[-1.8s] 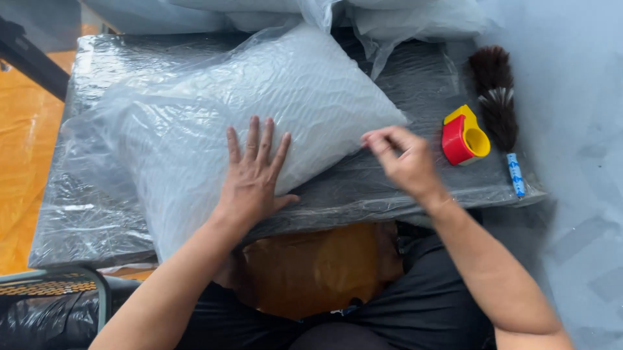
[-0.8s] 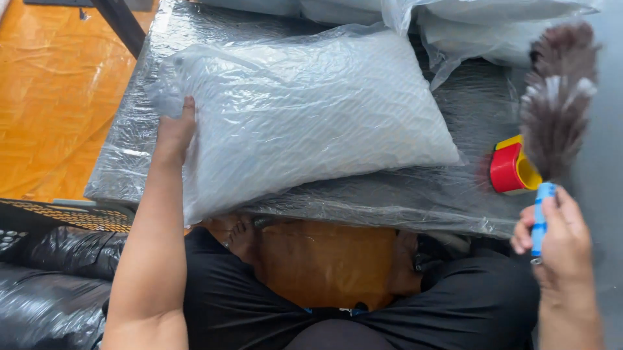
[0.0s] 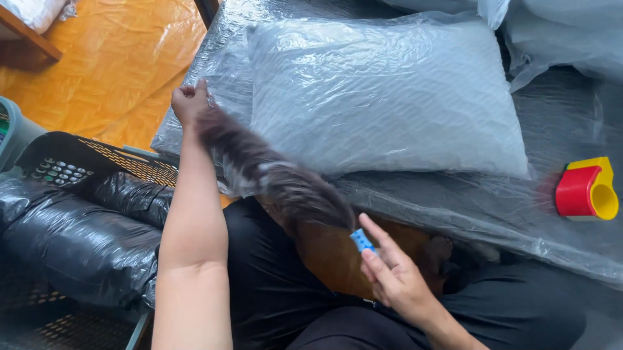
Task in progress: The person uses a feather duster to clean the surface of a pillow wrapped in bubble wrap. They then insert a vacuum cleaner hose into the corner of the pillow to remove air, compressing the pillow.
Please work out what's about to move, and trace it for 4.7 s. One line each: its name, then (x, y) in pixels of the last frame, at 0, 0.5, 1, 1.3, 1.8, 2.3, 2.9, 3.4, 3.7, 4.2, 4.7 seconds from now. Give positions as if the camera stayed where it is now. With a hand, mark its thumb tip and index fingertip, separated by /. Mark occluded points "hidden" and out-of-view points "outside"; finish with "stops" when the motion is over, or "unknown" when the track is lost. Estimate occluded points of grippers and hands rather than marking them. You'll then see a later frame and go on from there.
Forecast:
white pillow in clear plastic bag: (382, 99) (376, 102) (365, 108) (387, 105) stops
brown feather duster with blue handle: (282, 182) (324, 86) (443, 74) (389, 112) (416, 128) (375, 148) (464, 100) (507, 98) (407, 127) (444, 97) (480, 104)
left hand: (200, 81)/(195, 91) (197, 88)/(189, 91) (201, 85)/(194, 88) (209, 71)/(188, 68) (301, 79)/(285, 64) (296, 76)/(280, 67) (241, 50)/(240, 47) (279, 57)/(269, 43) (347, 86)/(326, 52) (336, 104)/(320, 73) (329, 105)/(314, 77)
right hand: (368, 258)/(363, 218) (373, 179)/(370, 146) (509, 150)/(509, 130) (463, 209)/(460, 172) (452, 235)/(453, 199) (436, 230)/(427, 197) (489, 198)/(499, 164) (517, 196)/(528, 167) (464, 215)/(459, 180) (504, 193)/(509, 165) (516, 189)/(523, 167)

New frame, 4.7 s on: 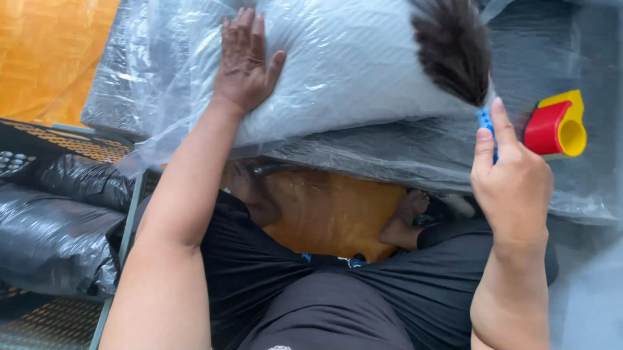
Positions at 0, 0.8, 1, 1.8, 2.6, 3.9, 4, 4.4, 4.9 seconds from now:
brown feather duster with blue handle: (448, 34) (468, 66) (475, 64) (364, 26) (525, 21) (515, 80) (494, 82) (505, 81) (473, 73)
left hand: (284, 52)/(262, 17) (303, 41)/(285, 2) (301, 37)/outside (264, 17)/outside (251, 58)/(224, 24) (317, 153)/(322, 78) (308, 145)/(319, 78) (303, 137)/(308, 68) (309, 139)/(310, 69)
right hand: (488, 133)/(497, 106) (519, 140)/(525, 111) (522, 139)/(531, 110) (417, 151)/(423, 116) (538, 120)/(556, 98) (473, 193)/(490, 178) (441, 195)/(459, 178) (446, 189)/(459, 173) (432, 192)/(443, 174)

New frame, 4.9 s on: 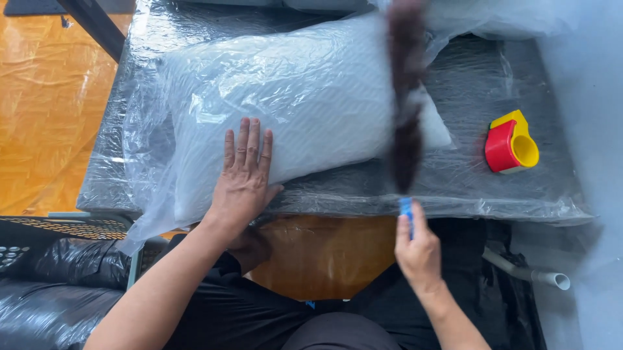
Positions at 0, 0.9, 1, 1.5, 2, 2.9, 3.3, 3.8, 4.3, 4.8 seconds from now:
white pillow in clear plastic bag: (297, 105) (300, 105) (300, 103) (374, 122) (341, 128) (347, 123) (340, 122) (345, 123) stops
brown feather duster with blue handle: (407, 112) (479, 34) (492, 30) (527, 3) outside (319, 135) (237, 164) (305, 72) (371, 115) (302, 183)
left hand: (279, 189)/(268, 131) (194, 202)/(187, 184) (187, 191)/(184, 181) (139, 98)/(116, 83) (272, 105)/(235, 63) (191, 151)/(186, 165) (184, 146)/(186, 159) (171, 135)/(163, 139) (156, 136)/(150, 137) (239, 127)/(224, 108)
right hand: (400, 219)/(406, 201) (431, 132)/(443, 143) (433, 133)/(444, 145) outside/(602, 101) (550, 59)/(533, 77) (370, 248)/(368, 202) (299, 255)/(292, 208) (298, 215)/(309, 170) (424, 204)/(415, 174) (396, 269)/(372, 234)

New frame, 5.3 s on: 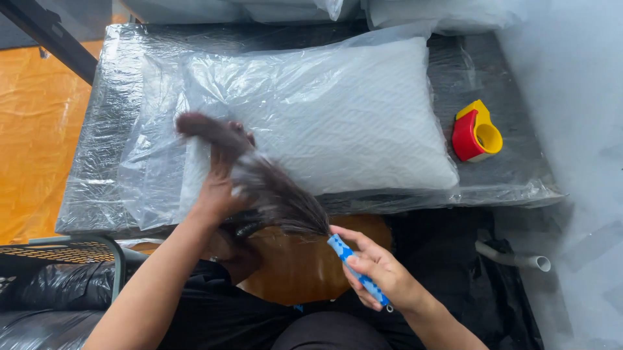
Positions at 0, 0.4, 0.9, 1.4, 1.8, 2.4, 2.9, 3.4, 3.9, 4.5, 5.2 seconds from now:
white pillow in clear plastic bag: (316, 122) (309, 125) (301, 122) (301, 123) (301, 123) (304, 125) (306, 131) (302, 122) (268, 87) (274, 86) (274, 86)
brown feather duster with blue handle: (268, 187) (423, 119) (370, 96) (270, 149) (363, 135) (463, 103) (442, 79) (521, 155) (426, 46) (218, 162) (302, 93)
left hand: (267, 189)/(249, 132) (273, 188)/(247, 142) (271, 189)/(242, 141) (261, 196)/(235, 148) (240, 221)/(194, 169) (225, 214)/(202, 167) (196, 215)/(187, 180) (97, 131)/(27, 87) (221, 157)/(181, 128) (216, 177)/(179, 156) (218, 169)/(173, 145)
right hand: (353, 259)/(333, 229) (384, 207)/(398, 179) (417, 199)/(411, 167) (354, 243)/(342, 206) (374, 261)/(381, 221) (451, 214)/(456, 205) (424, 179)/(445, 181) (552, 109)/(528, 106) (393, 171)/(392, 160) (299, 223)/(289, 198) (339, 189)/(339, 162)

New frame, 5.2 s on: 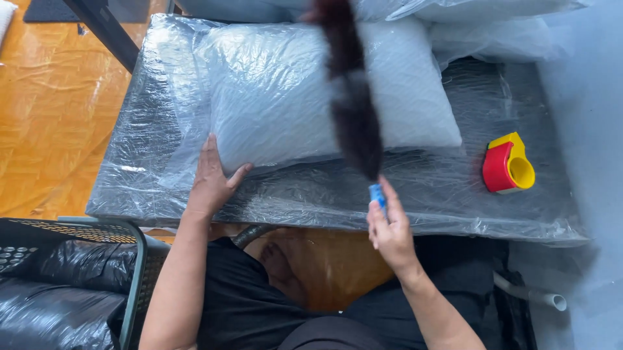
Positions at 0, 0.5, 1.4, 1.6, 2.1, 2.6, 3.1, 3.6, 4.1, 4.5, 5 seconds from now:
white pillow in clear plastic bag: (329, 92) (329, 92) (323, 96) (328, 95) (327, 97) (327, 97) (318, 94) (281, 128) stops
brown feather duster with blue handle: (352, 102) (349, 71) (461, 118) (412, 130) (329, 146) (529, 124) (522, 145) (309, 232) (467, 147) (425, 120) (443, 116)
left hand: (253, 165)/(211, 136) (251, 165)/(210, 135) (189, 155)/(182, 158) (167, 145)/(166, 148) (211, 150)/(195, 139) (332, 142)/(346, 168) (320, 142)/(330, 157) (208, 164)/(217, 168) (236, 173)/(217, 164) (342, 214)/(329, 182) (341, 217)/(330, 183)
right hand: (376, 203)/(378, 176) (368, 179)/(371, 151) (437, 207)/(444, 190) (379, 240)/(391, 214) (358, 244)/(357, 216) (468, 216)/(462, 206) (473, 233)/(469, 222) (390, 272)/(389, 250) (428, 246)/(427, 247) (364, 220)/(382, 221) (367, 212)/(385, 213)

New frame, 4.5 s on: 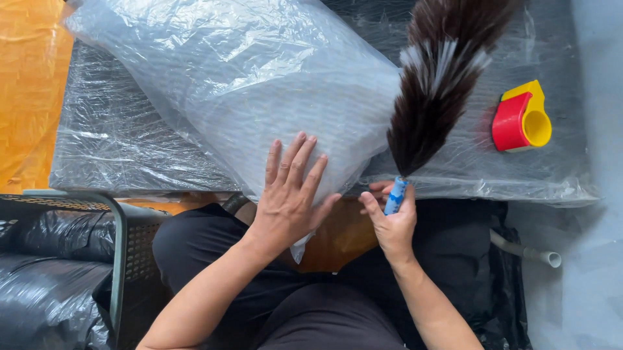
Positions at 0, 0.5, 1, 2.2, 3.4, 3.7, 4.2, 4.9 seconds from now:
white pillow in clear plastic bag: (258, 87) (261, 92) (261, 92) (267, 91) (257, 89) (258, 93) (220, 109) (206, 106)
brown feather duster with blue handle: (440, 73) (464, 67) (463, 71) (484, 51) (474, 51) outside (182, 251) (400, 59)
left hand: (340, 190)/(325, 155) (339, 192)/(326, 156) (337, 191)/(325, 155) (352, 175)/(344, 183) (291, 216)/(250, 184) (276, 213)/(250, 191) (125, 193)/(89, 175) (223, 238)/(203, 195)
right hand: (365, 192)/(385, 192) (369, 183)/(389, 184) (376, 182)/(389, 186) (393, 176)/(397, 182) (453, 183)/(461, 187) (429, 118)/(443, 94) (307, 294)/(296, 280) (415, 160)/(421, 163)

